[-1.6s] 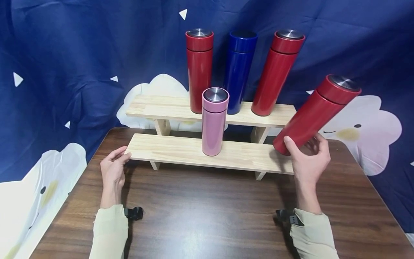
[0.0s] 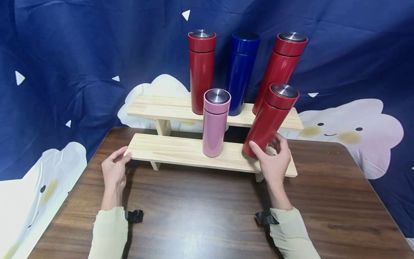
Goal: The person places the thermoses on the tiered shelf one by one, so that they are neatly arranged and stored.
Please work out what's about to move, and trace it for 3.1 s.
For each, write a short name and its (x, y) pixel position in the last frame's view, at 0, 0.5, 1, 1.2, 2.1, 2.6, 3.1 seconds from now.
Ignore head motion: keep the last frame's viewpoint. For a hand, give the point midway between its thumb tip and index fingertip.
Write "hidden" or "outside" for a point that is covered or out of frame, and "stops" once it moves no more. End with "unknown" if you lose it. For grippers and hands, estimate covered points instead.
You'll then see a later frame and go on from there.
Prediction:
red thermos with steel-topped lid: (270, 120) (263, 122) (255, 123) (255, 124) (253, 125) (253, 125) hidden
right hand: (267, 136) (260, 136) (255, 138) stops

